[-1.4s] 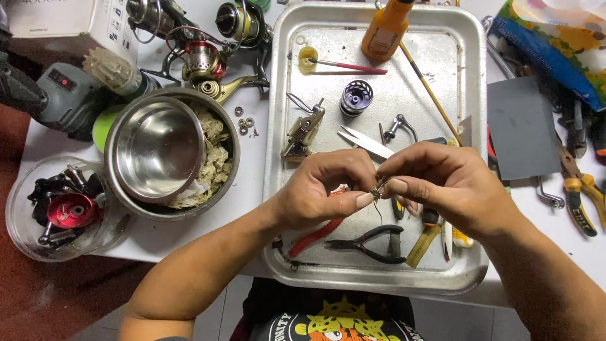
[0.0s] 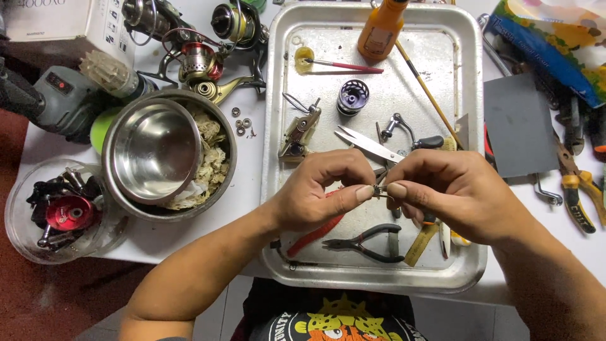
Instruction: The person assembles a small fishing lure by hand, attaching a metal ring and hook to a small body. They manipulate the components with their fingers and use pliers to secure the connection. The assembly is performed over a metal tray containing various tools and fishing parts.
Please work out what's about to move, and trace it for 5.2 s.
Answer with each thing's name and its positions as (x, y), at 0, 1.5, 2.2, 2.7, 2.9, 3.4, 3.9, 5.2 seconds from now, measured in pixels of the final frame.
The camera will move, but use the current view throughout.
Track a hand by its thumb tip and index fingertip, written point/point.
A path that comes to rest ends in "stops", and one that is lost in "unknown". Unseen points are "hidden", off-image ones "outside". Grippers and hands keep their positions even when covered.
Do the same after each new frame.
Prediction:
small metal gear: (377, 191) (376, 197) (378, 195) (378, 202) (379, 203) (381, 206) (382, 209) (383, 201)
thin bent wire spring clip: (384, 194) (394, 205) (393, 207) hidden hidden hidden (380, 215) (390, 212)
left hand: (369, 191)/(370, 196) (370, 197)/(370, 202) (374, 199)/(375, 194) (373, 207)/(372, 205) (373, 207)/(373, 205) (376, 210)/(375, 205) (378, 212)/(378, 207) (376, 205)/(379, 200)
right hand: (393, 190)/(384, 191) (389, 193)/(384, 198) (392, 199)/(391, 197) (396, 193)/(393, 195) (392, 200)/(392, 202) (395, 200)/(386, 194) (396, 204)/(391, 207) (393, 204)/(397, 204)

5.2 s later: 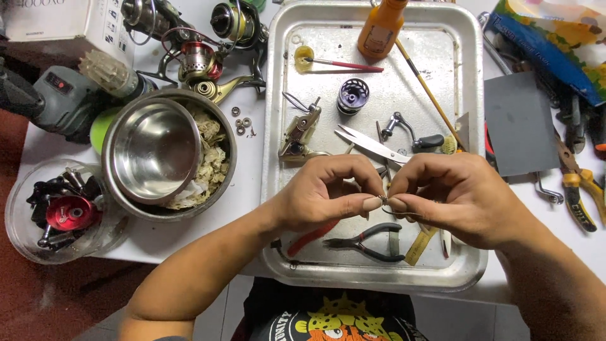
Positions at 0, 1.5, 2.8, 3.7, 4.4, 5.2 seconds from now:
small metal gear: (383, 200) (372, 193) (374, 170) (377, 176) (377, 172) (362, 151)
left hand: (376, 204)/(379, 199) (365, 196)/(367, 191) (368, 168)/(366, 169) (373, 178)/(371, 183) (375, 179)/(373, 181) (356, 158)/(358, 160)
right hand: (394, 203)/(397, 203) (443, 147)/(443, 149) (384, 179)/(401, 184) (382, 176)/(384, 179) (384, 174)/(383, 177) (395, 168)/(389, 135)

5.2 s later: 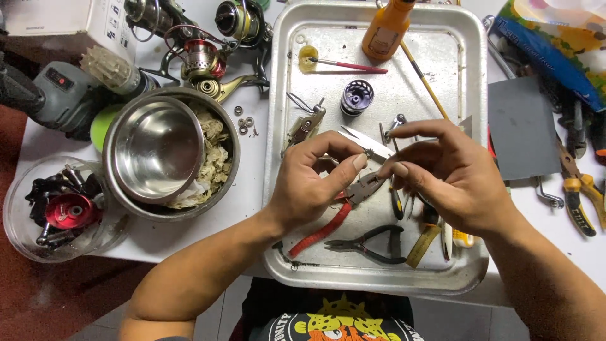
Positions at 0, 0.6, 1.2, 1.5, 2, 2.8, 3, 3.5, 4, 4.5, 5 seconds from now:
small metal gear: (367, 153) (374, 168) (379, 176) (378, 173) (377, 172) hidden hidden hidden hidden (382, 186) (379, 186)
thin bent wire spring clip: hidden (380, 167) (378, 178) (376, 184) (386, 168) hidden hidden hidden hidden (342, 236) (342, 236)
left hand: (362, 161)/(363, 163) (366, 171)/(368, 174) (372, 176)/(372, 176) (372, 175)/(373, 172) (370, 175)/(373, 172) (377, 190)/(377, 185) (380, 196)/(376, 194) (379, 203)/(383, 201) (384, 208)/(380, 205) (373, 188)/(376, 188) (376, 188)/(371, 190)
right hand: (399, 171)/(394, 137) (384, 181)/(390, 181) (379, 185)/(388, 188) (385, 186)/(385, 176) (391, 178)/(396, 163) (388, 184)/(387, 187) (388, 193)/(386, 197) (388, 199)/(388, 203) (386, 193)/(384, 202) (389, 195)/(378, 186) (382, 195)/(382, 195)

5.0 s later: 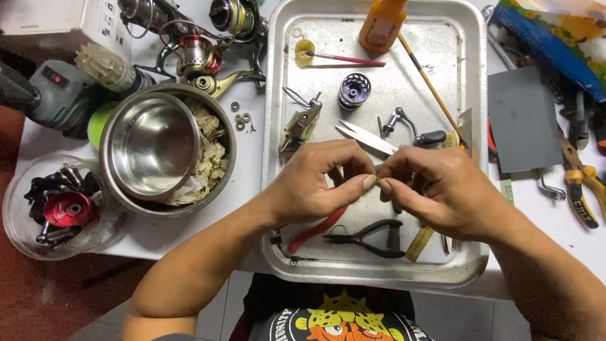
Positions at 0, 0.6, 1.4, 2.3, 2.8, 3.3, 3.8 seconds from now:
small metal gear: (377, 179) (361, 141) (364, 152) (369, 167) (365, 151) (365, 150) (353, 135)
thin bent wire spring clip: (339, 229) hidden hidden (375, 181) (369, 166) (374, 152) hidden
left hand: (373, 180)/(368, 183) (355, 145)/(357, 143) (356, 151)/(359, 150) (362, 169)/(367, 168) (357, 153)/(361, 153) (359, 152)/(363, 153) (350, 142)/(349, 143)
right hand: (381, 187)/(380, 188) (349, 226)/(369, 219) (385, 175)/(385, 175) (379, 192)/(377, 195) (373, 175)/(366, 163) (379, 171)/(373, 161) (391, 164)/(410, 161)

